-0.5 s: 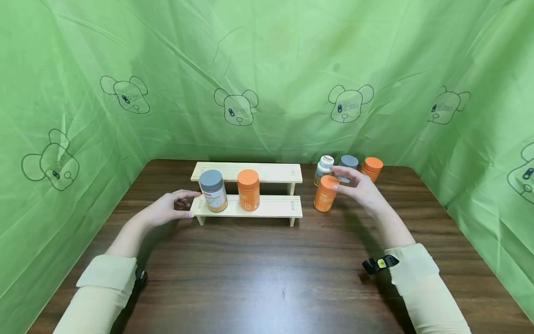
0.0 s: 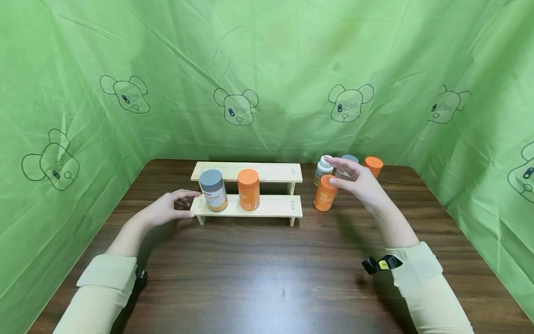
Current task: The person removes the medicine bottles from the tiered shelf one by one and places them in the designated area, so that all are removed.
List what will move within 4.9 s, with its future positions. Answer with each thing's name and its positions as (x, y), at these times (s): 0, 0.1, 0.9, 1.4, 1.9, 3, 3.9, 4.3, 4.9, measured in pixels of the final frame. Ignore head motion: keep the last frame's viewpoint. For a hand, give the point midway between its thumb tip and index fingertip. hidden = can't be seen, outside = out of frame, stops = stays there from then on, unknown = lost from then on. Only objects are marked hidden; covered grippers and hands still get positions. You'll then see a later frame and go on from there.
orange medicine bottle with white logo: (249, 189) (249, 189) (249, 189) (249, 189) (249, 189) (249, 189) (257, 183) (267, 178) (287, 172)
right hand: (329, 170) (327, 168) (292, 169) (268, 176) (251, 181) (246, 180) (257, 170) (267, 165) (289, 159)

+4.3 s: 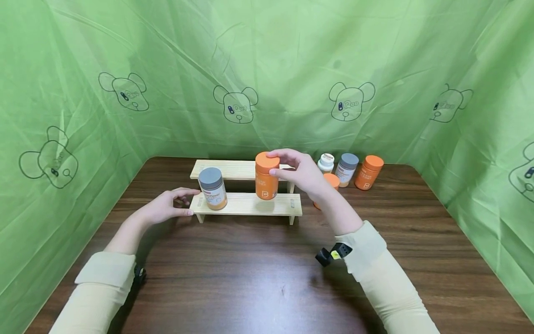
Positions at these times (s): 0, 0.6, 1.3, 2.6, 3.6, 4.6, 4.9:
orange medicine bottle with white logo: (267, 176) (287, 171) (315, 168) (363, 177) (351, 191) stops
right hand: (267, 163) (289, 158) (322, 155) (376, 169) (360, 183) (358, 182) (360, 178)

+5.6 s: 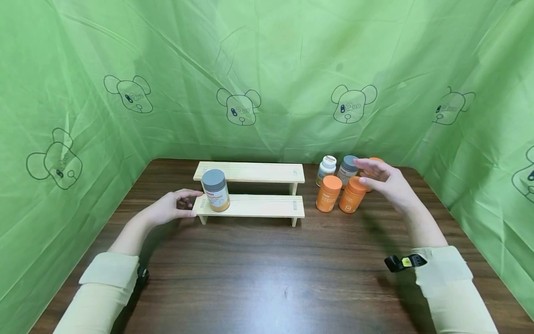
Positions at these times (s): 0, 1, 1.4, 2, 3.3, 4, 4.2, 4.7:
right hand: (360, 170) (327, 161) (302, 161) (260, 166) (211, 185) (212, 183) (213, 182) (216, 179)

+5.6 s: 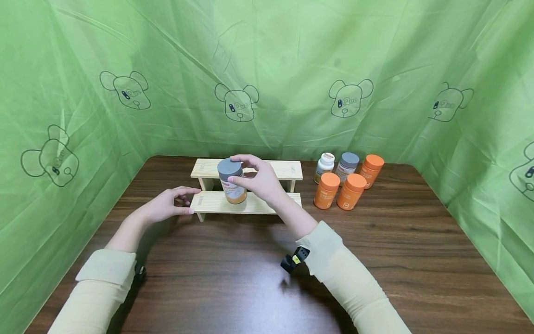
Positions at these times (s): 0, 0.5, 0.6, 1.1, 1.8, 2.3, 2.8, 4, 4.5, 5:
gray-capped bottle with white and yellow label: (233, 181) (246, 173) (249, 171) (269, 162) (305, 149) (338, 147) (364, 155) (388, 182) (381, 188) (377, 192)
right hand: (228, 168) (243, 159) (246, 157) (269, 146) (309, 132) (345, 131) (376, 142) (401, 172) (392, 179) (387, 184)

